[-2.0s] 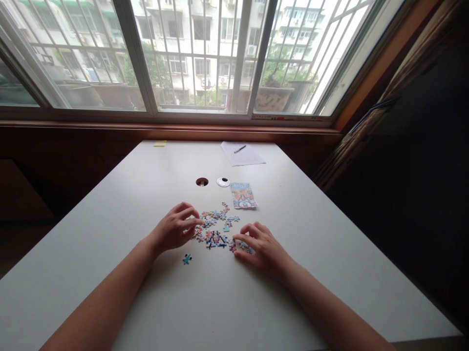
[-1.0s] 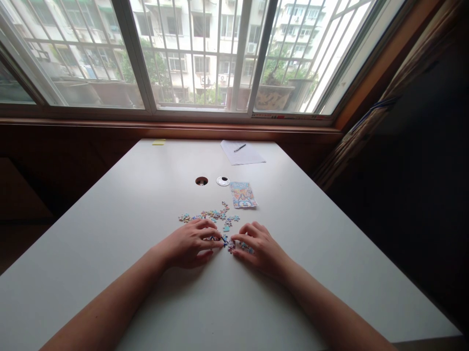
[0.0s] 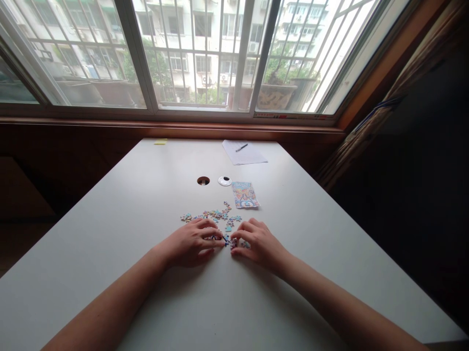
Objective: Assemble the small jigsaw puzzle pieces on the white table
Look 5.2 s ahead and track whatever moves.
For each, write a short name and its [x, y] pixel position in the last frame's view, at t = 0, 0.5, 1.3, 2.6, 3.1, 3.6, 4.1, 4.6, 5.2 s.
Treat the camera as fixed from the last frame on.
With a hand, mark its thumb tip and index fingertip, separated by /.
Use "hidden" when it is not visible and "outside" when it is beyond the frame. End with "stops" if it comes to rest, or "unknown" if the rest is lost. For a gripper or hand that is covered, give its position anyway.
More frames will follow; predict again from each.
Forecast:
right hand: [234, 252]/[232, 241] [234, 251]/[233, 243] [235, 251]/[232, 243] [236, 252]/[232, 240] [234, 253]/[237, 242] [247, 233]/[245, 232] [250, 228]/[248, 229] stops

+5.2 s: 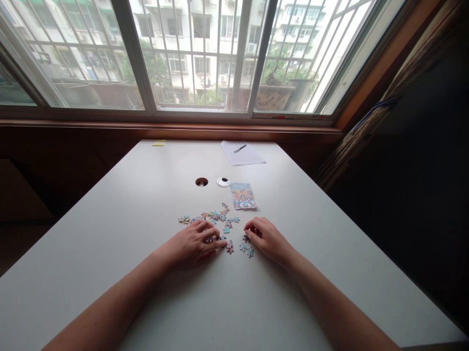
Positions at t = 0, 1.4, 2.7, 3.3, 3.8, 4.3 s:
left hand: [214, 251]/[229, 245] [178, 206]/[184, 204] [169, 202]/[173, 197] [171, 202]/[176, 198] [174, 202]/[178, 198] [190, 219]/[194, 220]
right hand: [248, 232]/[246, 233] [258, 221]/[257, 224] stops

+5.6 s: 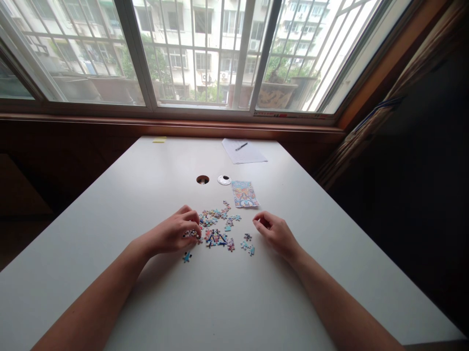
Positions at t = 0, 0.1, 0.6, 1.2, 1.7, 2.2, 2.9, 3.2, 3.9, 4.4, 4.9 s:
multicolored jigsaw piece: [199, 237] [199, 237] [202, 240] [202, 241] [216, 232] [226, 240] [229, 236] stops
left hand: [198, 240]/[202, 238] [199, 240]/[202, 239] [200, 242]/[205, 241] [202, 242]/[201, 245] [215, 233]/[212, 233] [225, 240]/[223, 239] [225, 237]/[225, 239] stops
right hand: [257, 222]/[255, 224] [257, 222]/[255, 224] [256, 222]/[255, 225] [255, 223]/[254, 225] [247, 230]/[245, 230] [231, 243]/[229, 245] [235, 237]/[234, 243] stops

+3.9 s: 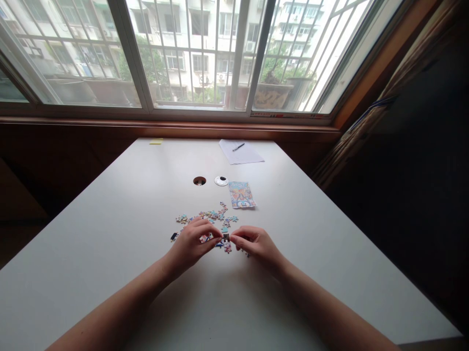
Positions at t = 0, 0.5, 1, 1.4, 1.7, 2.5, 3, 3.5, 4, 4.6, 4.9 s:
multicolored jigsaw piece: [226, 237] [226, 237] [225, 238] [224, 237] [214, 226] [201, 216] [201, 216] [201, 216] [207, 223] [224, 240] [223, 240]
left hand: [222, 238]/[221, 240] [222, 238]/[222, 240] [220, 238]/[222, 240] [219, 237]/[221, 239] [210, 229]/[211, 229] [197, 218]/[198, 219] [198, 219]/[198, 219] [198, 219]/[199, 219] [204, 225]/[204, 226] [220, 241]/[220, 243] [219, 241]/[220, 244]
right hand: [231, 238]/[230, 244] [231, 238]/[230, 244] [231, 238]/[231, 243] [231, 238]/[230, 243] [236, 234]/[234, 237] [247, 222]/[246, 226] [246, 224]/[245, 227] [246, 224]/[245, 228] [243, 229]/[240, 232] [228, 248]/[224, 239] [229, 249]/[225, 240]

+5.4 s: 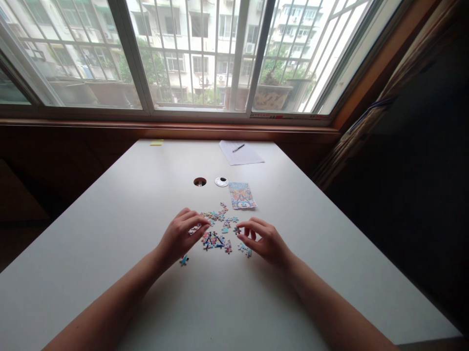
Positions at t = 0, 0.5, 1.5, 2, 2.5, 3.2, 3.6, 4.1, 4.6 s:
multicolored jigsaw piece: [237, 230] [250, 223] stops
left hand: [208, 227]/[210, 227] [175, 208]/[176, 208] [173, 241]/[177, 235] [177, 238]/[180, 234] [178, 238]/[181, 234] [178, 237]/[182, 235] [178, 237]/[182, 235] [176, 234]/[182, 233] [179, 233]/[183, 232]
right hand: [241, 235]/[236, 229] [254, 225]/[250, 221] [255, 227]/[252, 225] stops

